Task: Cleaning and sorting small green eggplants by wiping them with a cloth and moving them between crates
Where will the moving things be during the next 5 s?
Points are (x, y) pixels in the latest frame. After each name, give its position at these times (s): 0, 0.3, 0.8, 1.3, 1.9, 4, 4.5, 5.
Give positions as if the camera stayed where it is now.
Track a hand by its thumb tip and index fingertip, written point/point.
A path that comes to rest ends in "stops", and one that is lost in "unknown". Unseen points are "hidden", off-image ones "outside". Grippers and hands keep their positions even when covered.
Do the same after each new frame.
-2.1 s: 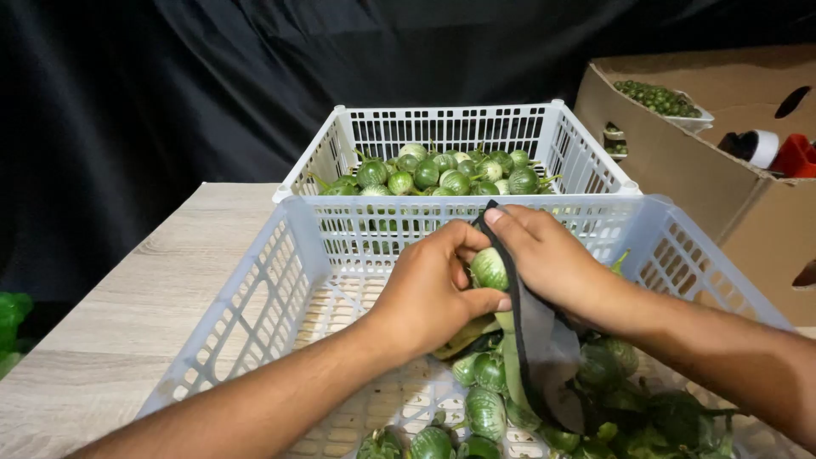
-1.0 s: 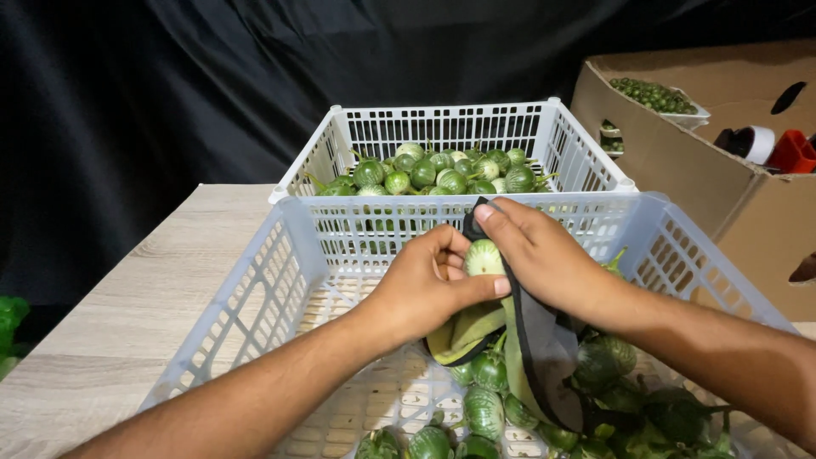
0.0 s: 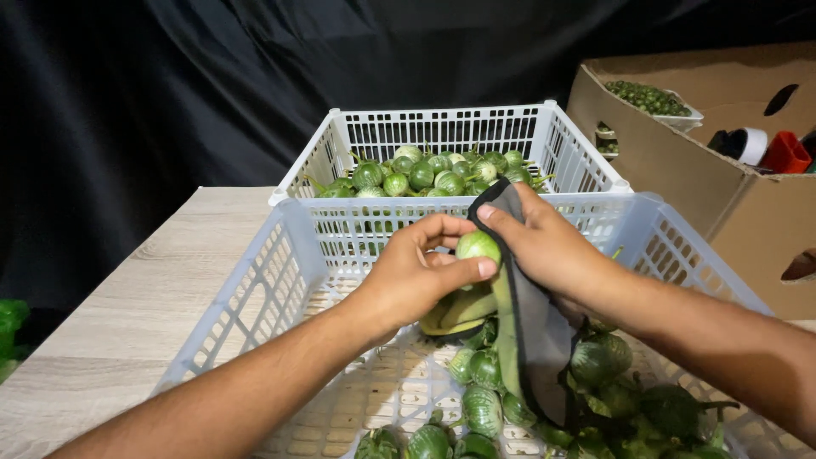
green and grey cloth: (520, 319) (520, 283) (516, 318) (523, 314) (523, 325) (525, 283) stops
small green eggplant: (478, 251) (474, 251) (467, 245) (500, 250) (487, 252) (518, 216) stops
left hand: (491, 268)/(475, 229) (484, 271)/(478, 226) (488, 263)/(472, 216) (508, 271)/(508, 217) (504, 273)/(475, 233) unknown
right hand: (480, 215)/(477, 201) (521, 180)/(523, 169) (490, 199)/(484, 186) (488, 208)/(471, 230) (486, 207)/(469, 221) (504, 163)/(482, 183) stops

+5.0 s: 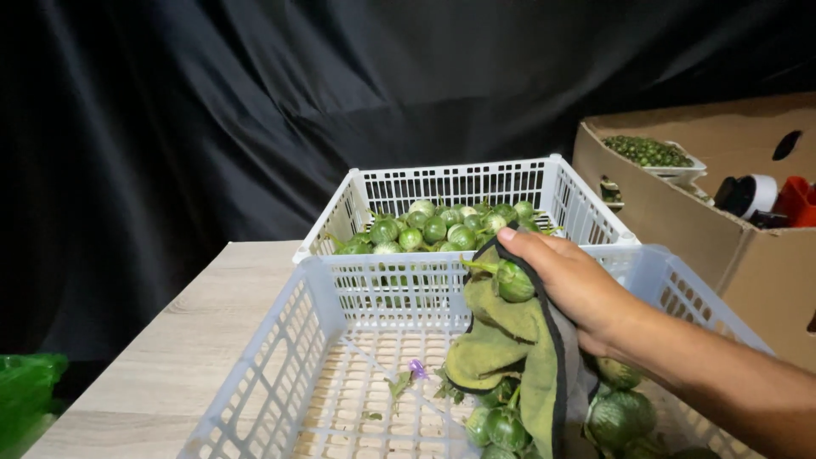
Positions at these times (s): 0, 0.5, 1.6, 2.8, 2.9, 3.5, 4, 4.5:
green and grey cloth: (523, 347) (522, 354) (534, 369) (540, 362) (539, 357) (542, 340) (535, 330) (546, 342)
small green eggplant: (514, 282) (509, 279) (493, 295) (479, 330) (477, 320) (391, 222) hidden hidden
right hand: (497, 233)/(480, 246) (507, 229)/(482, 258) (501, 248)/(493, 288) (479, 305)/(477, 295) (480, 296)/(488, 296) (493, 270)/(495, 265) (496, 257)/(496, 264) (499, 246)/(508, 264)

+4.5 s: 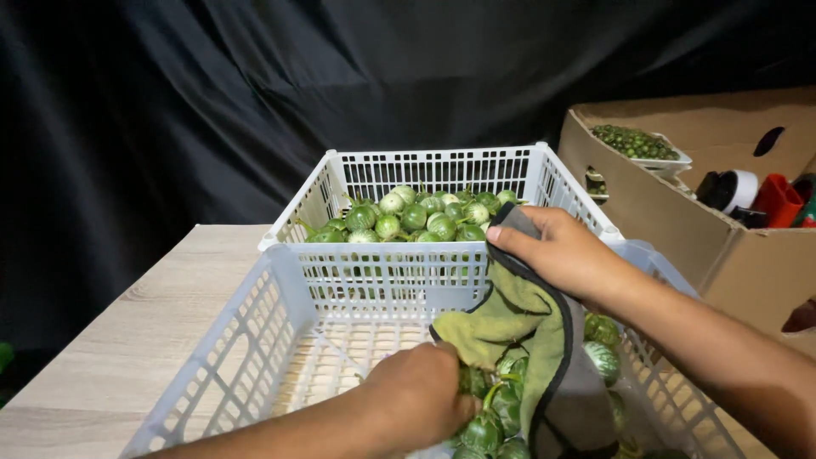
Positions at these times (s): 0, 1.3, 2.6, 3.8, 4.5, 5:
green and grey cloth: (535, 329) (518, 358) (488, 343) (482, 345) (510, 359) (485, 352)
striped green eggplant: (472, 382) (478, 307) (461, 287) (450, 293) (496, 303) (463, 297)
left hand: (476, 406)/(444, 378) (477, 338)/(474, 296) (479, 315)/(461, 277) (461, 309)/(462, 271) (498, 341)/(494, 282) (480, 325)/(463, 281)
right hand: (490, 230)/(498, 249) (479, 242)/(490, 285) (477, 248)/(476, 238) (462, 261)/(453, 235) (487, 239)/(489, 266) (470, 259)/(503, 242)

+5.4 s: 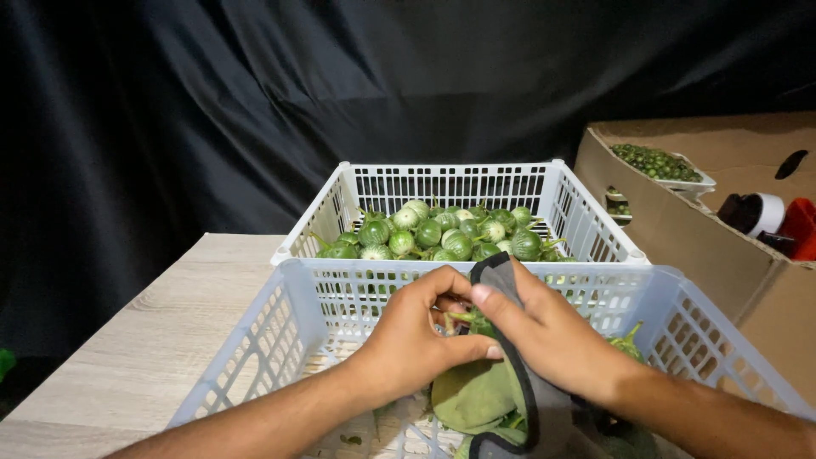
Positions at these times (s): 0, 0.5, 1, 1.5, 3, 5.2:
green and grey cloth: (504, 382) (521, 371) (504, 376) (507, 385) (517, 386) (494, 369)
striped green eggplant: (482, 325) (508, 311) (482, 302) (483, 325) (496, 320) (486, 323)
left hand: (502, 353)/(476, 309) (502, 341)/(502, 283) (488, 326)/(477, 290) (500, 361)/(481, 315) (503, 356)/(498, 298) unknown
right hand: (480, 289)/(465, 276) (508, 253)/(510, 280) (492, 274)/(525, 252) (489, 279)/(470, 293) (502, 267)/(499, 298) (479, 277)/(462, 281)

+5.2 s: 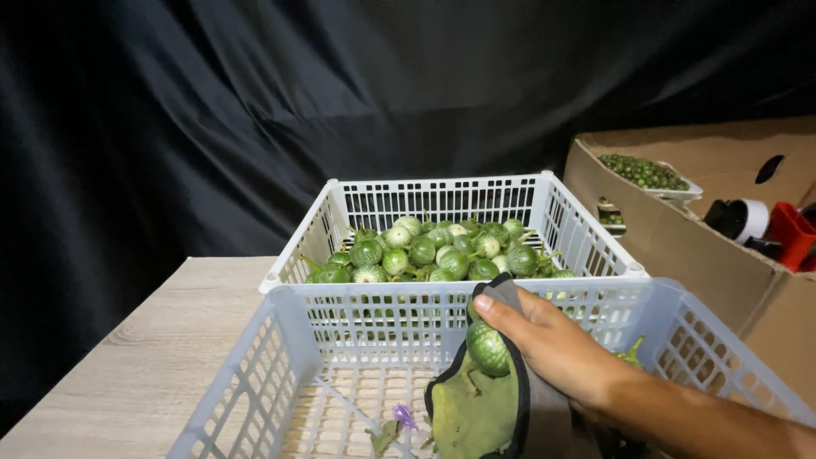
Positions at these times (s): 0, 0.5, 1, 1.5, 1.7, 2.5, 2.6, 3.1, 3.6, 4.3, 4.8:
green and grey cloth: (500, 398) (499, 394) (531, 364) (514, 405) (526, 407) (520, 411) (530, 411) (516, 394) (513, 401) (513, 398) (521, 415)
striped green eggplant: (488, 348) (486, 348) (493, 327) (492, 341) (510, 353) (493, 364) (508, 369) (486, 332) (483, 334) (482, 329) (506, 354)
right hand: (479, 300)/(461, 303) (479, 299)/(459, 307) (491, 283)/(471, 291) (490, 286)/(486, 312) (499, 278)/(509, 308) (489, 298)/(483, 325) (497, 292)/(498, 319) (497, 278)/(500, 264) (499, 289)/(476, 294) (500, 282)/(483, 285) (492, 296)/(478, 312)

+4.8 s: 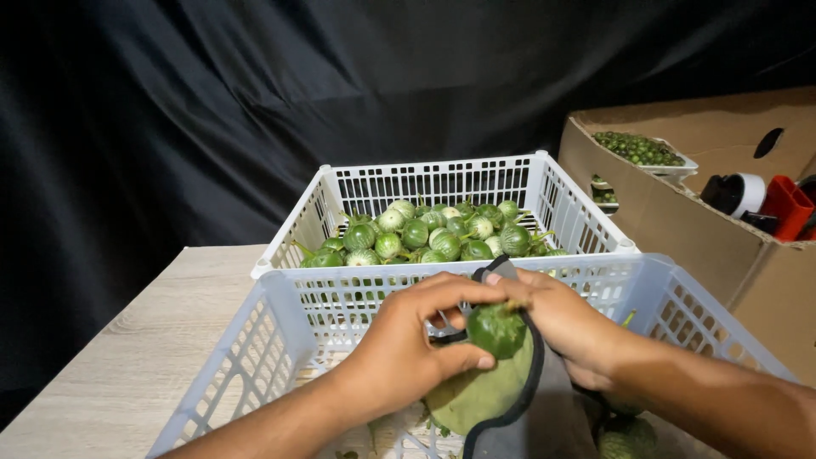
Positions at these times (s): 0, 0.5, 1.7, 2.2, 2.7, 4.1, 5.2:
green and grey cloth: (513, 389) (503, 376) (506, 382) (518, 394) (513, 391) (492, 381) (479, 394)
striped green eggplant: (496, 329) (478, 311) (490, 325) (508, 334) (501, 327) (475, 294) (396, 237)
left hand: (494, 358)/(503, 292) (492, 340)/(480, 280) (500, 359)/(498, 291) (504, 368)/(518, 300) (500, 359)/(507, 294) (477, 322)/(464, 277) (402, 255)/(387, 229)
right hand: (484, 275)/(470, 290) (490, 258)/(470, 258) (489, 267)/(487, 294) (486, 260)/(471, 297) (487, 258)/(469, 288) (498, 251)/(446, 292) (466, 298)/(462, 299)

